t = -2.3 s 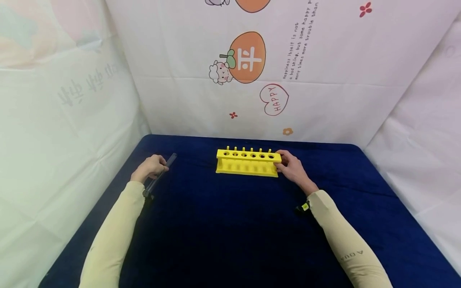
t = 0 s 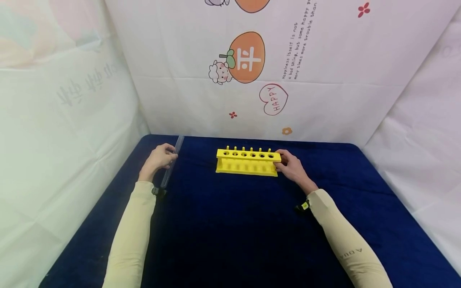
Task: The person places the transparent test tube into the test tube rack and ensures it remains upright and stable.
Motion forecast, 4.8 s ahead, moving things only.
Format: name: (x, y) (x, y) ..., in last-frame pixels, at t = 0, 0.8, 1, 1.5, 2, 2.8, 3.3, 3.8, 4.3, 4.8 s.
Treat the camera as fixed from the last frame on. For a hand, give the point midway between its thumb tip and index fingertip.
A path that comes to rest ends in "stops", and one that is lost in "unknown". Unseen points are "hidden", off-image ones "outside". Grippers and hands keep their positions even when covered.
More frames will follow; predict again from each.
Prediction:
transparent test tube: (172, 162) (178, 158) (180, 156) (184, 153) (190, 149) (194, 144) (195, 140) (197, 138) (200, 135) (202, 133)
left hand: (180, 153) (185, 148) (186, 146) (189, 144) (195, 140) (199, 134) (200, 131) (201, 129) (204, 126) (205, 124)

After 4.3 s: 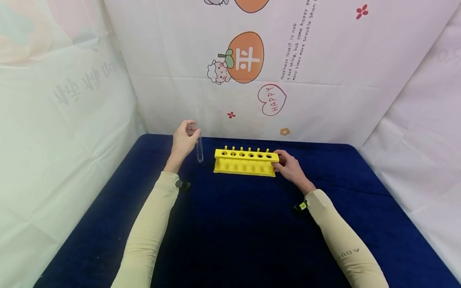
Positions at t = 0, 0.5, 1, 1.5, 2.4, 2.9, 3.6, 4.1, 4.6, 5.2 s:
transparent test tube: (198, 135) (200, 133) (203, 131) (208, 128) (219, 125) (222, 126) (223, 132) (223, 135) (223, 137) (224, 139)
left hand: (203, 126) (204, 124) (207, 122) (212, 119) (223, 116) (227, 118) (228, 125) (229, 127) (229, 130) (228, 132)

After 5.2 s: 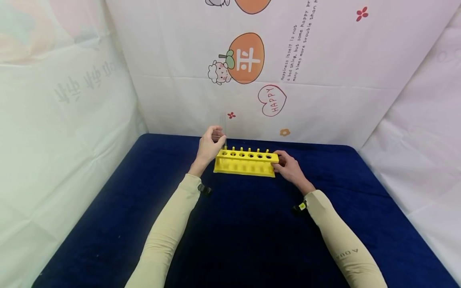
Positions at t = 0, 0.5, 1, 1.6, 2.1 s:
left hand: (229, 132) (229, 135) (230, 138) stops

